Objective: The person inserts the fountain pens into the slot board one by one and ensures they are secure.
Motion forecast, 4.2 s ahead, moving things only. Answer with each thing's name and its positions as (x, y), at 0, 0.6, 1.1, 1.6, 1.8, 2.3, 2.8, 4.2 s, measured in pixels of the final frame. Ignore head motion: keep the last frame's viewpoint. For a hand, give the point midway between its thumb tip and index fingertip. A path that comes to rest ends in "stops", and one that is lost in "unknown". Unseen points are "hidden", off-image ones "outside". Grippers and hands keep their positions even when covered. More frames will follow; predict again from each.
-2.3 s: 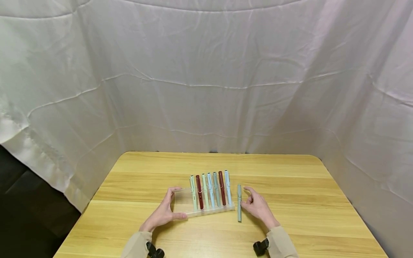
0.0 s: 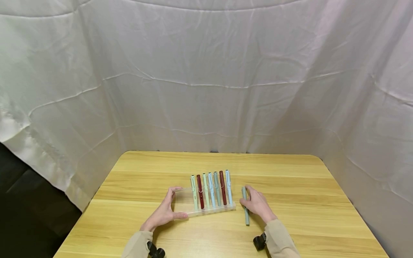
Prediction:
gray-green fountain pen: (246, 206) (246, 206) (247, 205) (247, 201) (246, 198) (244, 195) (241, 192) (225, 184)
right hand: (244, 192) (245, 192) (245, 191) (245, 186) (245, 184) (245, 182) (243, 180) (227, 173)

